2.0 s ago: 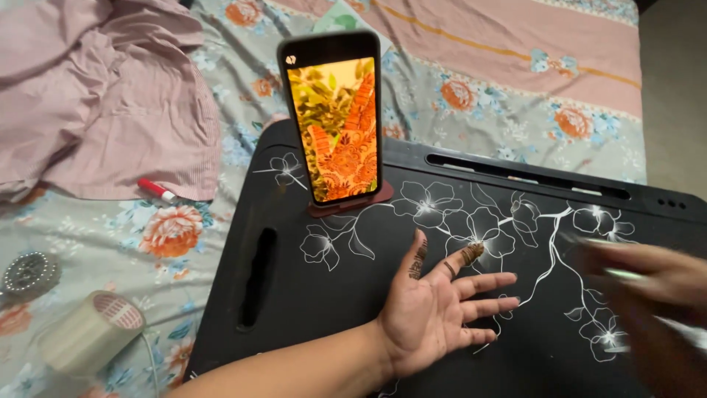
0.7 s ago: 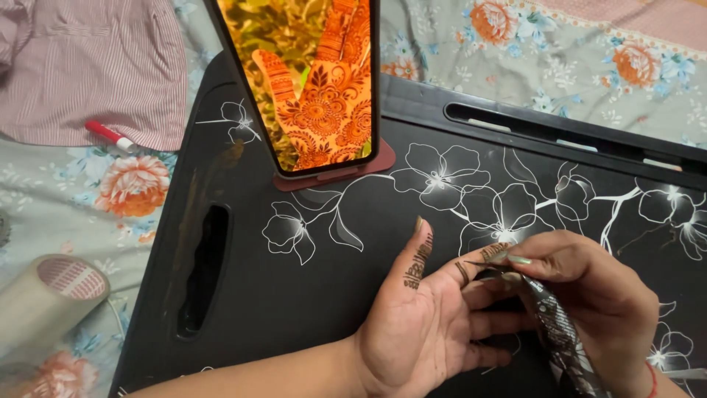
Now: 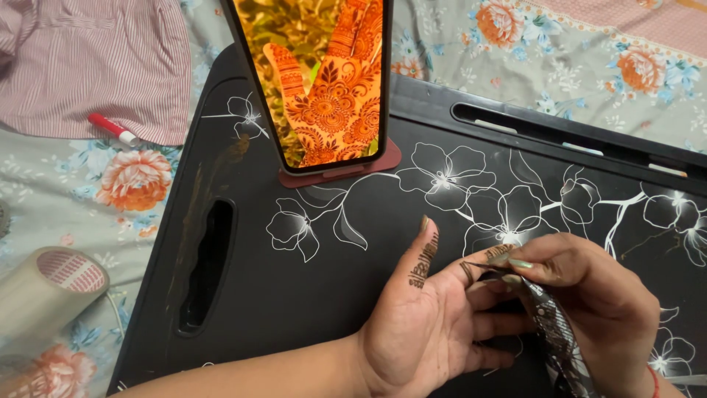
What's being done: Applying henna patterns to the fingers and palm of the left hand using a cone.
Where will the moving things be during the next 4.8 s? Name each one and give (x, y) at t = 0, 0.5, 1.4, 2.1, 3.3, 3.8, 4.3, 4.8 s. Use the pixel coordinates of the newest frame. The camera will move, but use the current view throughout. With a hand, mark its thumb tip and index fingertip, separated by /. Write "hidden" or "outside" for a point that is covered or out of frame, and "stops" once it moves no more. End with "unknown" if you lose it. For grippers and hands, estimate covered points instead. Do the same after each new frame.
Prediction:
right hand: (514, 292)/(523, 266) (520, 292)/(529, 271) (525, 292)/(535, 273) (521, 299)/(535, 284) (544, 268)/(497, 276) (530, 267)/(488, 281) (535, 271)/(499, 282) (535, 269)/(498, 280)

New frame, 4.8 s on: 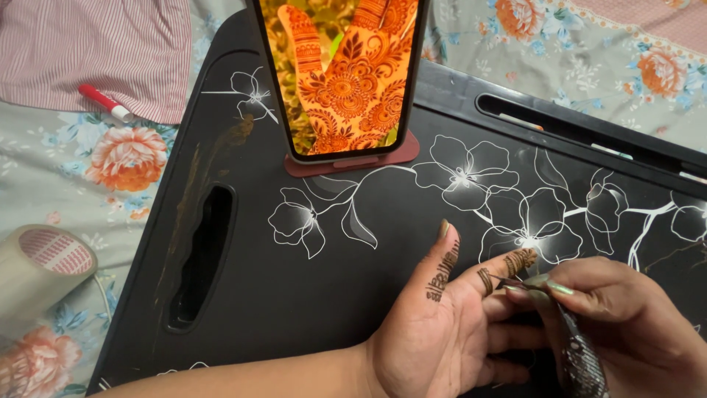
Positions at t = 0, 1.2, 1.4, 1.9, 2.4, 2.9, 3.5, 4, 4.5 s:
right hand: (561, 284)/(519, 294) (570, 336)/(566, 294) (551, 348)/(560, 294) (564, 341)/(564, 302) (581, 317)/(567, 299) (550, 347)/(566, 292) (554, 350)/(566, 292) (555, 346)/(568, 295) (563, 343)/(571, 301)

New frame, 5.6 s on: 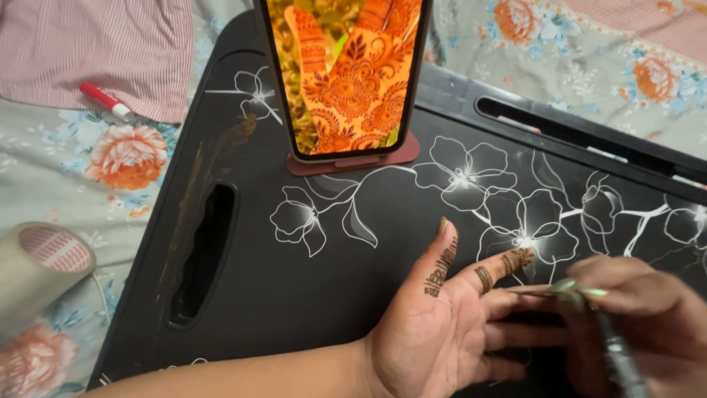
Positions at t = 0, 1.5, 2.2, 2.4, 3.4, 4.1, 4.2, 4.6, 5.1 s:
patterned foil henna cone: (614, 347) outside outside (599, 395) (564, 384) stops
left hand: (443, 222)/(540, 256) (455, 253)/(556, 286) (468, 253)/(561, 285) (493, 270)/(565, 288) (487, 269)/(548, 286) stops
right hand: (596, 345)/(598, 302) (671, 370)/(660, 329) outside/(646, 372) (620, 362)/(631, 357) (576, 334)/(590, 338) stops

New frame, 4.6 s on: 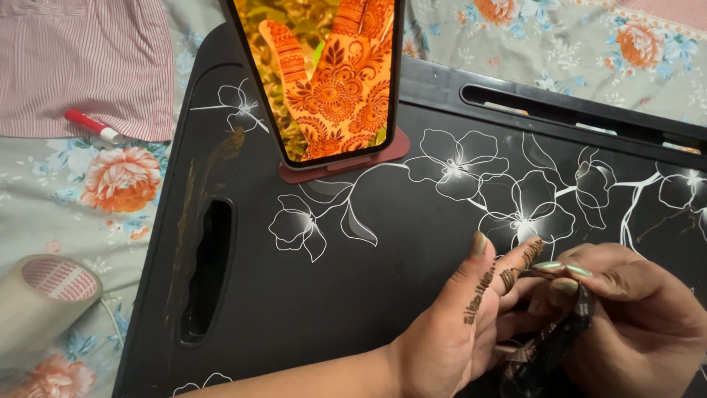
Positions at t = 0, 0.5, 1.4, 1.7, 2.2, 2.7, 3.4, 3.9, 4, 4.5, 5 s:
right hand: (570, 288)/(581, 291) (571, 287)/(581, 290) (575, 281)/(583, 278) (571, 278)/(578, 277) (568, 280)/(577, 279) (569, 284)/(579, 285) (581, 278)/(591, 273) (574, 274)/(581, 271) (573, 275)/(581, 269) (572, 276)/(579, 278) (577, 290)/(583, 289)

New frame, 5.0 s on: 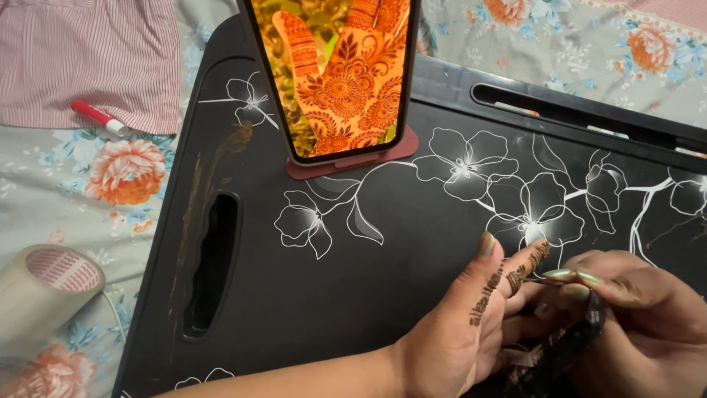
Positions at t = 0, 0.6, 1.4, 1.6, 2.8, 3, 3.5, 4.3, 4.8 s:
patterned foil henna cone: (574, 339) (643, 350) outside outside (607, 349) (610, 341) (603, 341) (605, 341) (610, 343)
left hand: (484, 233)/(545, 251) (481, 240)/(555, 256) (473, 244)/(553, 249) (473, 241)/(555, 243) (469, 233)/(543, 240) (471, 233)/(548, 238) stops
right hand: (587, 299)/(594, 298) (670, 297)/(658, 287) outside (678, 285)/(670, 271) (574, 321)/(593, 277) (572, 313)/(591, 267) (564, 304)/(585, 272) (565, 312)/(591, 280) (568, 315)/(593, 281)

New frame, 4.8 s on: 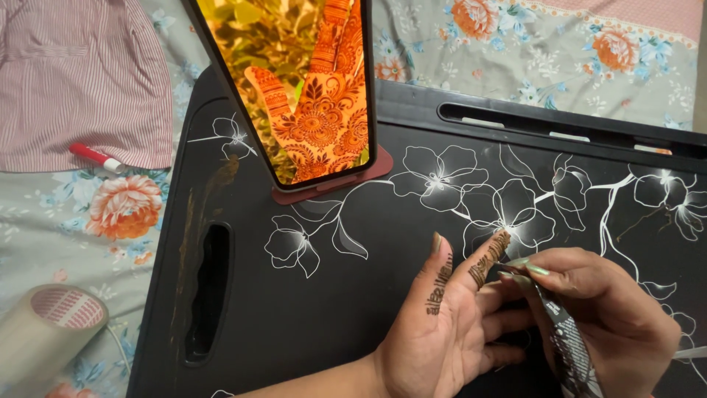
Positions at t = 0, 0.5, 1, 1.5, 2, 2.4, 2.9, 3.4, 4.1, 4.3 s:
patterned foil henna cone: (563, 327) (570, 331) (579, 332) (571, 324) stops
right hand: (527, 305)/(546, 271) (527, 309)/(543, 276) (542, 312)/(559, 276) (535, 290)/(549, 265) (532, 289)/(549, 267) (532, 291)/(549, 266) (533, 289)/(549, 267) (540, 319)/(551, 282) (533, 291)/(546, 273) (534, 306)/(548, 278)

